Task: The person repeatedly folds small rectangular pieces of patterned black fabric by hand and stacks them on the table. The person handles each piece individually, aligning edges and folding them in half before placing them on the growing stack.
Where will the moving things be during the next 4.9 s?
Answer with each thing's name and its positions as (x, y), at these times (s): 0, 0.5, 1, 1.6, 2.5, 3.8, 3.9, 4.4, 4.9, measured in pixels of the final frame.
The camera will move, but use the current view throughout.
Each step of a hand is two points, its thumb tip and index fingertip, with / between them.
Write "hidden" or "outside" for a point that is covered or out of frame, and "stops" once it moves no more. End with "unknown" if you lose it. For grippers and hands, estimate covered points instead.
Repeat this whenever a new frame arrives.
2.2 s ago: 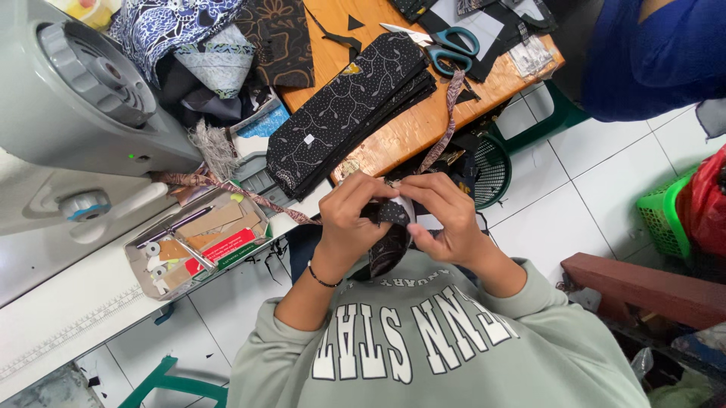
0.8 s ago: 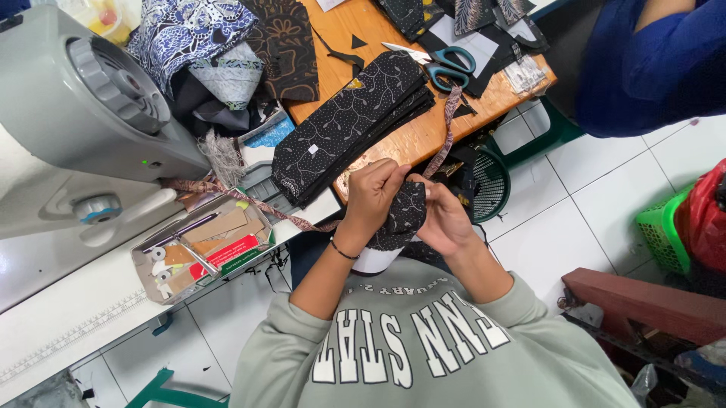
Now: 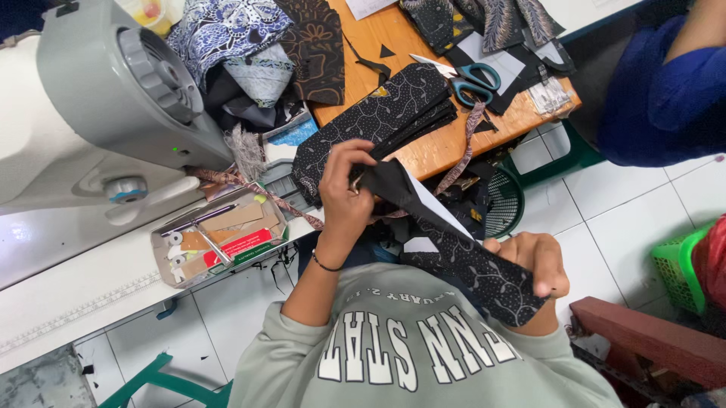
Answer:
black patterned fabric piece: (448, 244) (412, 234) (401, 235) (404, 220) (421, 221) (421, 175) (420, 178) (385, 144) (386, 144)
left hand: (369, 179)/(372, 159) (401, 204)/(405, 186) (409, 219)/(408, 208) (401, 205)/(400, 190) (401, 198)/(413, 195) (341, 189)/(332, 173) (344, 195)/(335, 198) (294, 187)/(293, 199) (298, 192)/(296, 204)
right hand: (537, 281)/(534, 266) (423, 204)/(422, 186) (421, 215)/(422, 210) (420, 215)/(442, 193) (420, 211)/(407, 205) (517, 151)/(516, 151) (520, 148)/(516, 153) (490, 79)/(485, 94) (482, 84)/(488, 98)

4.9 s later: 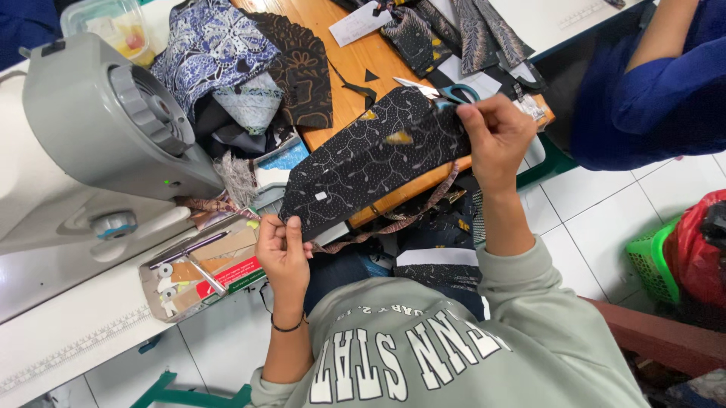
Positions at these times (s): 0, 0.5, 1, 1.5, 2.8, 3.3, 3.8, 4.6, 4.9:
black patterned fabric piece: (377, 164) (361, 160) stops
black patterned fabric piece: hidden hidden (422, 264) (410, 248) (417, 265) (411, 241) (406, 242) (416, 241) (425, 204)
left hand: (293, 215)/(291, 227) (303, 214)/(258, 187) (415, 279)/(416, 252) (403, 244)/(401, 220) (389, 249)/(416, 231) (399, 229)/(397, 209) (402, 213)/(407, 220) (398, 158)/(403, 180) (397, 197)/(402, 184)
right hand: (463, 104)/(470, 117) (431, 126)/(444, 116) (439, 277)/(432, 256) (434, 258)/(438, 253) (420, 221)/(421, 214) (401, 247)/(410, 208) (419, 215)/(419, 220) (435, 187)/(421, 181) (482, 160)/(466, 147)

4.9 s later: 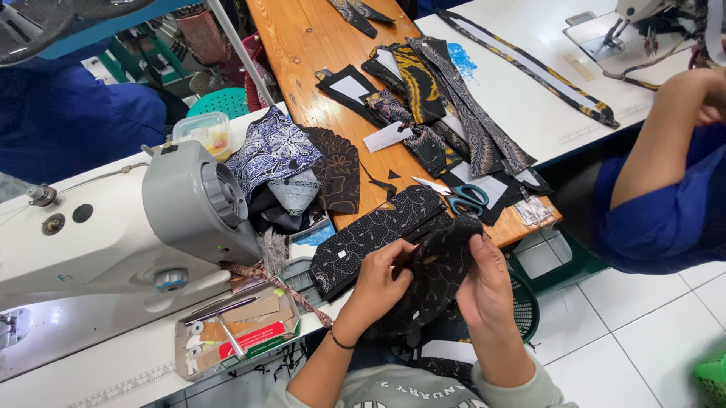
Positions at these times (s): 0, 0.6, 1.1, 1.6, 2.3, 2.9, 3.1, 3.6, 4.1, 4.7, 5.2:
black patterned fabric piece: (431, 278) (503, 286) (418, 286) (410, 313) (410, 339) (408, 264) (432, 281) (409, 284) (413, 277) (404, 278) (393, 298)
left hand: (406, 269)/(412, 258) (454, 313)/(468, 285) (387, 245)/(387, 223) (413, 283)/(418, 270) (415, 324)/(433, 320) (406, 250)/(399, 241) (413, 278)/(412, 278) (376, 251)/(394, 254) (396, 267)/(403, 265) (392, 271)/(384, 258) (322, 301)/(317, 310)
right hand: (481, 242)/(468, 230) (563, 299)/(543, 286) (491, 280)/(477, 286) (429, 282)/(429, 278) (442, 331)/(432, 320) (425, 268)/(417, 243) (441, 258)/(433, 248) (420, 267)/(408, 261) (421, 254)/(423, 265) (412, 253)/(415, 262) (455, 296)/(463, 291)

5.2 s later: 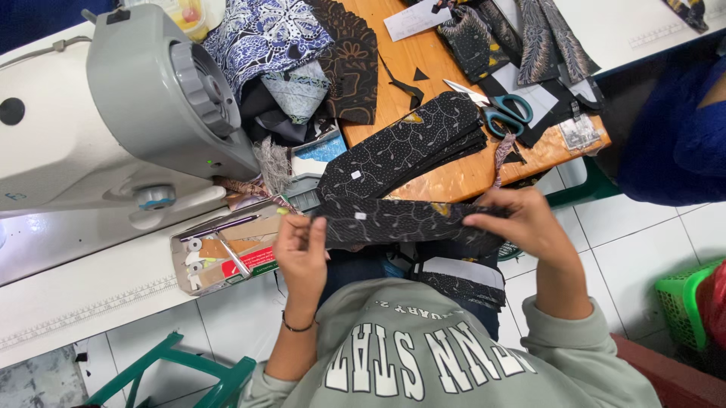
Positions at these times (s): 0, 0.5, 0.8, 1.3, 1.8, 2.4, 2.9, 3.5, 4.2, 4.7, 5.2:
black patterned fabric piece: (403, 221) (422, 188) (400, 145) (385, 158) (394, 143) (394, 140) (390, 139) (393, 134) (421, 150) hidden hidden
bundle of black patterned fabric pieces: (403, 152) (403, 152) (403, 152) (403, 152) (386, 141) (386, 137) (383, 137) (386, 139) (414, 149) (633, 164) (471, 168)
left hand: (321, 221)/(314, 231) (343, 227)/(337, 229) (339, 190)/(331, 203) (343, 188)/(333, 203) (331, 189)/(326, 187) (335, 192)/(332, 185) (340, 195)/(338, 184) (346, 198)/(339, 182) (334, 186)/(329, 168) (345, 195)/(332, 164) (339, 183)/(338, 164)
right hand: (471, 222)/(480, 216) (504, 130)/(510, 134) (460, 76)/(474, 88) (415, 123)/(414, 115) (379, 171)/(368, 146) (380, 172)/(380, 152) (390, 176)/(378, 151) (396, 180)/(382, 158) (394, 181)/(408, 156) (686, 141)/(678, 137) (469, 158)/(467, 152)

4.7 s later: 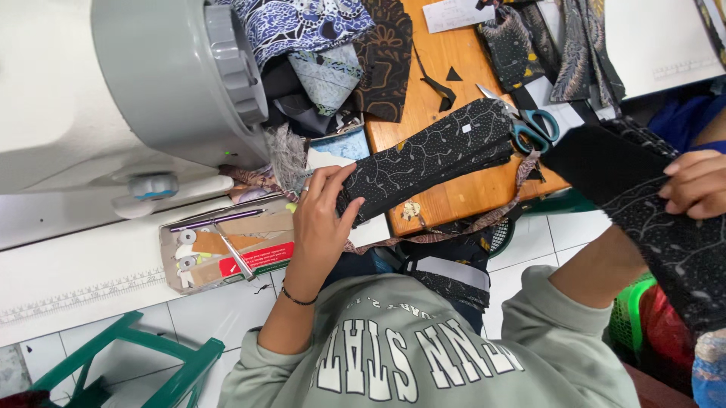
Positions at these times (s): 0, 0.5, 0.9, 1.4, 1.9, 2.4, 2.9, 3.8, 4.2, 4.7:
black patterned fabric piece: hidden hidden hidden hidden (562, 165) (563, 160) (532, 178) stops
black patterned fabric piece: hidden hidden hidden hidden hidden hidden (446, 275) (435, 268) (435, 273) (423, 271)
bundle of black patterned fabric pieces: (652, 210) (512, 200) (614, 199) (595, 166) (554, 169) (557, 167) (534, 183) stops
black patterned fabric piece: hidden hidden (446, 207) (401, 176) (409, 170) (389, 158) (383, 155) stops
stack of black patterned fabric pieces: (425, 159) (425, 159) (425, 159) (425, 159) (466, 140) (459, 131) (433, 161) stops
left hand: (362, 202)/(352, 166) (360, 190)/(362, 171) (378, 215)/(376, 209) (324, 180)/(324, 177) (423, 200)/(441, 164) (434, 177)/(446, 126) (429, 274)/(434, 254) (418, 265)/(419, 256) (427, 275)/(423, 266) (431, 283)/(432, 275)
right hand: (712, 200)/(701, 192) (509, 187)/(509, 181) (627, 186)/(626, 174) (595, 157)/(593, 154) (507, 165)/(507, 166) (497, 158)/(490, 150) (461, 276)/(467, 262) (434, 273)/(442, 260) (436, 258)/(441, 250) (417, 270)/(418, 254)

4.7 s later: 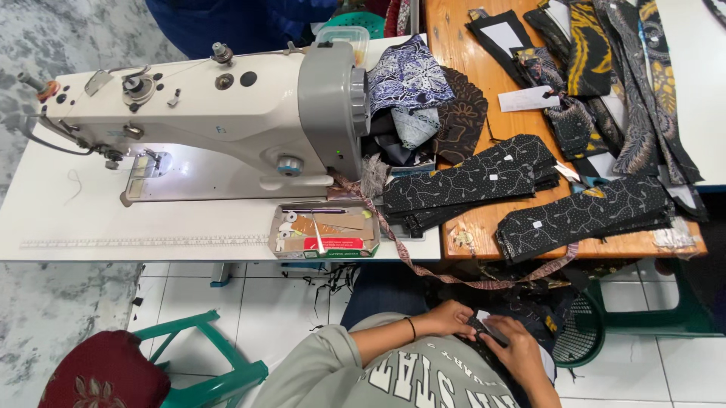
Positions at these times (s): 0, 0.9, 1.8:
black patterned fabric piece: (488, 331) (507, 318) (480, 300)
left hand: (491, 335)/(494, 329) (489, 302)/(500, 315) (482, 269)/(483, 257)
right hand: (483, 336)/(486, 321) (539, 305)/(554, 292) (498, 292)/(504, 293)

